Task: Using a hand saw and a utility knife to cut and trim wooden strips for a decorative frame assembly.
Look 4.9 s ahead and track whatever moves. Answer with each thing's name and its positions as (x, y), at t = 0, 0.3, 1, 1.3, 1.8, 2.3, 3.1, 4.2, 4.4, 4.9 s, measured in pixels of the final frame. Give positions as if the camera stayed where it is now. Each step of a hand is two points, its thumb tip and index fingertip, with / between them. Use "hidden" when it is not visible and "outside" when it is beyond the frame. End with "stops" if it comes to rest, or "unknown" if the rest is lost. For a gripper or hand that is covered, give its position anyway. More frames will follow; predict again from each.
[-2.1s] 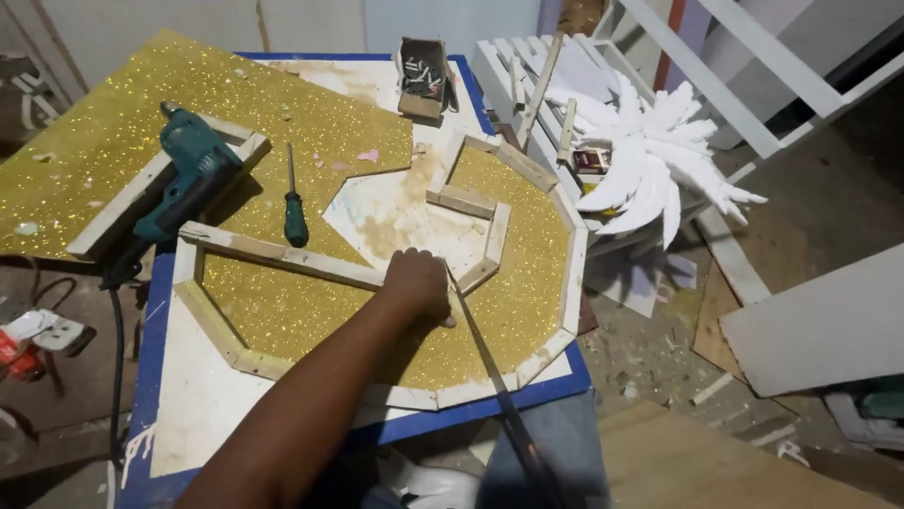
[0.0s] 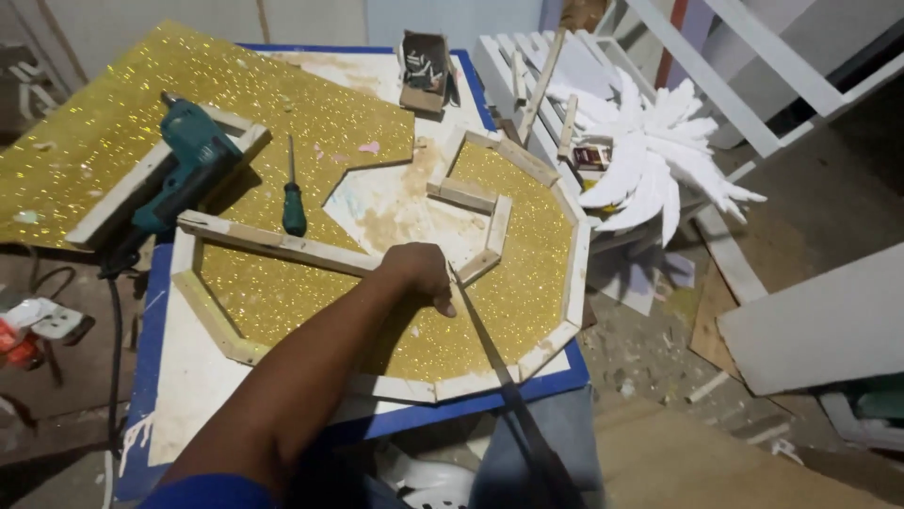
hand saw with blue handle: hidden (499, 365) (584, 321) (594, 323) (574, 296) (622, 283) (529, 240) stops
long pale wooden strip: (311, 253) (313, 254) (311, 255) (317, 257) (321, 252) (319, 243) (321, 252) (323, 258) (321, 258) (327, 244)
left hand: (450, 316)/(436, 290) (446, 316)/(435, 291) (451, 321)/(436, 281) (444, 318)/(441, 271) (447, 289)/(447, 289) (405, 199)/(393, 180) (445, 296)/(437, 286) (442, 299)/(441, 282) (439, 299)/(444, 279) (448, 265)/(426, 241)

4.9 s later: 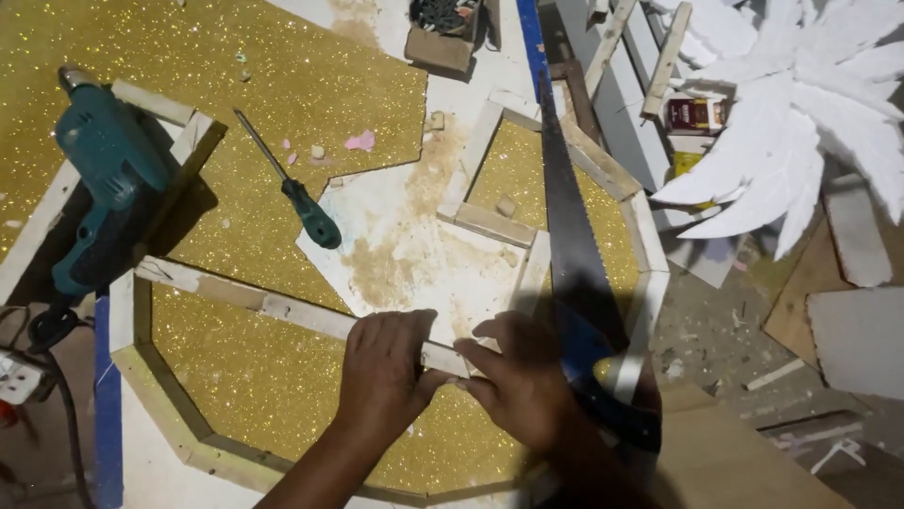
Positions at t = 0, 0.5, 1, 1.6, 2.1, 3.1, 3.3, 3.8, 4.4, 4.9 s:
long pale wooden strip: (302, 314) (302, 319) (297, 330) (296, 330) (298, 335) (294, 329) (293, 329) (300, 334) (296, 333) (292, 333)
left hand: (456, 375)/(432, 317) (360, 345)/(363, 310) (348, 355)/(365, 314) (348, 361)/(368, 315) (361, 365)/(370, 322) (360, 358)/(370, 322) (356, 360)/(370, 322) (363, 353)/(366, 319) (352, 364)/(371, 323) (353, 359)/(362, 320)
right hand: (455, 378)/(460, 347) (458, 372)/(457, 346) (464, 383)/(458, 346) (468, 383)/(459, 346) (468, 385)/(459, 349) (471, 360)/(466, 344) (466, 364)/(464, 341) (459, 366)/(464, 341) (457, 364)/(463, 342) (461, 357)/(459, 338)

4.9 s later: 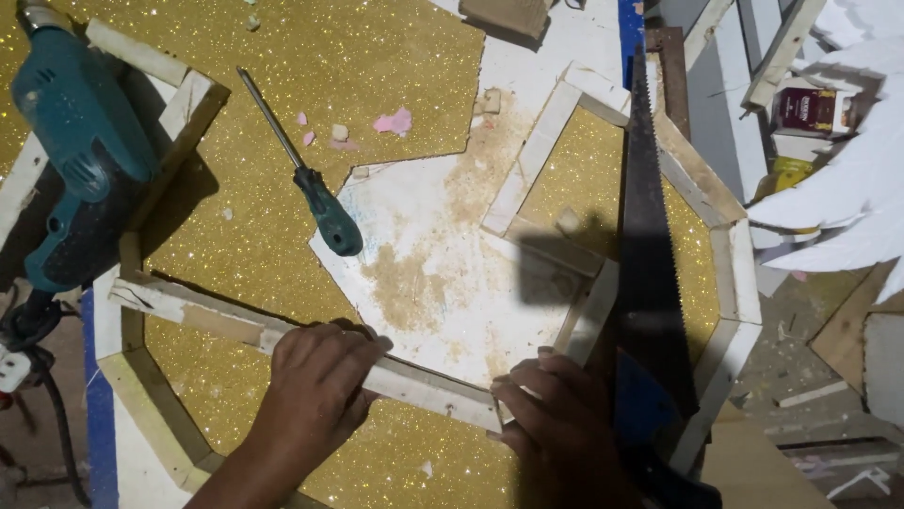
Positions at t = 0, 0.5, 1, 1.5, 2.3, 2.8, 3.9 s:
right hand: (499, 416)/(499, 393) (499, 417)/(500, 395) (507, 407)/(501, 399) (514, 405)/(500, 398) (494, 423)/(501, 397) (478, 431)/(498, 396) (477, 438)/(498, 396)

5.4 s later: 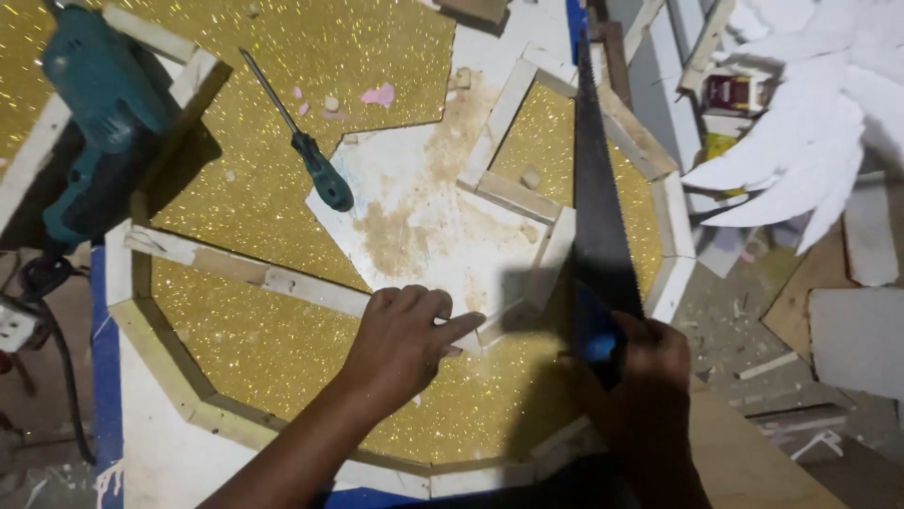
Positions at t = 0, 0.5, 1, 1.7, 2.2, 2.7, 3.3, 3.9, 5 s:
hand saw with blue handle: (605, 262) (606, 262) (765, 249) (627, 298) (584, 285) (602, 276) (605, 283) (593, 284) (599, 279)
left hand: (434, 348)/(477, 318) (454, 348)/(470, 322) (441, 346)/(469, 321) (429, 341)/(470, 320) (467, 339)/(476, 325) (483, 348)/(477, 330) (488, 358)/(477, 328) (486, 357)/(477, 329) (476, 345)/(472, 327)
right hand: (567, 366)/(615, 313) (609, 375)/(616, 312) (831, 350)/(856, 321) (727, 276)/(705, 254) (692, 251)/(666, 226) (686, 258)/(667, 228) (680, 274)/(663, 247) (675, 268)/(657, 245) (711, 249)/(681, 231)

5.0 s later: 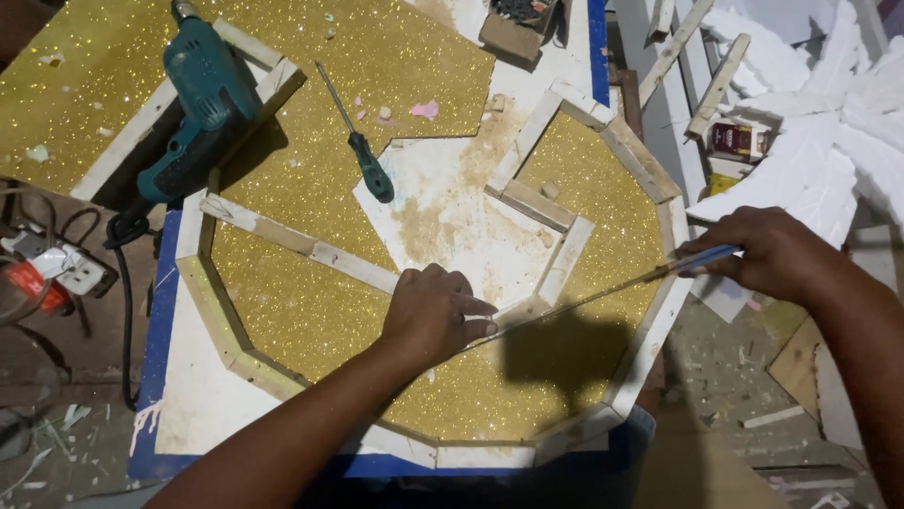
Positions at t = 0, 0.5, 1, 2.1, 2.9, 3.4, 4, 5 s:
hand saw with blue handle: (607, 293) (587, 296) (594, 299) hidden (544, 393) (539, 405) (540, 415) (547, 405)
long pale wooden strip: (347, 264) (343, 265) (348, 267) (500, 342) (510, 333) (508, 329) (510, 333) (519, 358)
left hand: (493, 330)/(489, 317) (494, 331)/(490, 316) (489, 320)/(494, 321) (504, 356)/(486, 353) (512, 334)/(497, 336) (510, 327)/(493, 329) (510, 330)/(496, 340) (517, 342)/(501, 357)
right hand: (711, 269)/(684, 251) (675, 273)/(653, 255) (678, 275)/(663, 259) unknown

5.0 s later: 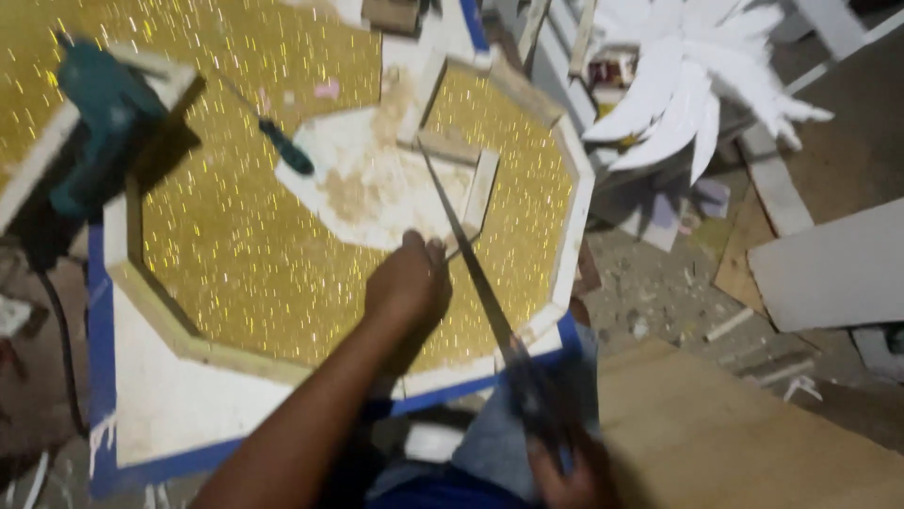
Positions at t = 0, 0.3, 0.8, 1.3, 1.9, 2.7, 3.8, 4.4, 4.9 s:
hand saw with blue handle: (494, 314) (485, 319) (473, 289) (466, 287) (490, 305) (478, 302) (459, 269) (487, 307) (488, 289)
right hand: (531, 432)/(541, 409) (530, 438)/(542, 408) (508, 392)/(510, 343) (513, 395)/(514, 347) (534, 431)/(553, 397) (522, 402)/(528, 354) (506, 359)/(497, 329) (560, 406)/(560, 434) (558, 384)/(567, 424)

